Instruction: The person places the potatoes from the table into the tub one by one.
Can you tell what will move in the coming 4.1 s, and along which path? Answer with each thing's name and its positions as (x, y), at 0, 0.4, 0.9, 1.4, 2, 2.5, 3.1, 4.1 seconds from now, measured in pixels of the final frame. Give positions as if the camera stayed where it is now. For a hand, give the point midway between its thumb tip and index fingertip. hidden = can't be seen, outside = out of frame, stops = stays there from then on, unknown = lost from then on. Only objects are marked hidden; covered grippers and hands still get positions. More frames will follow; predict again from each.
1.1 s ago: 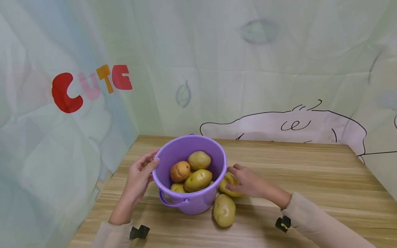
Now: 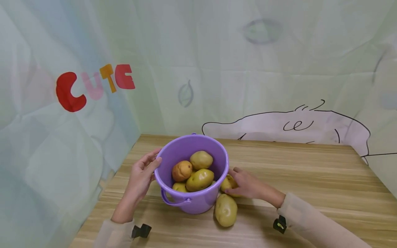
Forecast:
yellow potato with dark spots: (232, 185) (232, 185) (234, 184) (239, 181) (245, 177) (249, 174) (251, 167) (247, 154)
right hand: (216, 179) (216, 179) (220, 180) (225, 178) (231, 173) (234, 170) (235, 163) (230, 151)

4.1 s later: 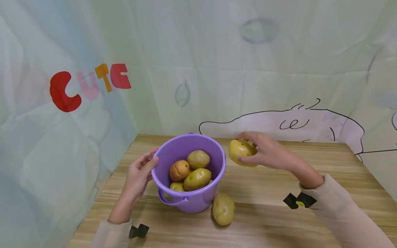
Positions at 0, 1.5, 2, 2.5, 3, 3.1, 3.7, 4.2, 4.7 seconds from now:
yellow potato with dark spots: (244, 153) (203, 163) (185, 186) stops
right hand: (228, 150) (189, 161) (189, 160) (197, 157) (207, 150) (210, 149) (222, 151) (225, 161) (222, 172)

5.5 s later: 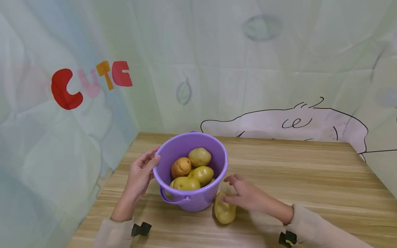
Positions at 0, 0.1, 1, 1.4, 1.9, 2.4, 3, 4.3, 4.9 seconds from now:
pale yellow oval potato: (225, 207) (225, 207) (224, 207) (225, 207) (228, 205) (235, 198) (245, 188) (246, 158) (226, 151)
right hand: (215, 188) (214, 189) (209, 200) (210, 201) (213, 199) (221, 192) (229, 182) (229, 150) (210, 145)

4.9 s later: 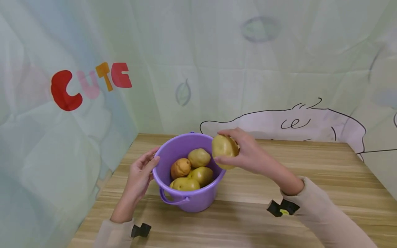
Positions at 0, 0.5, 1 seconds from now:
pale yellow oval potato: (225, 151) (212, 158) (206, 167)
right hand: (210, 145) (197, 152) (195, 153)

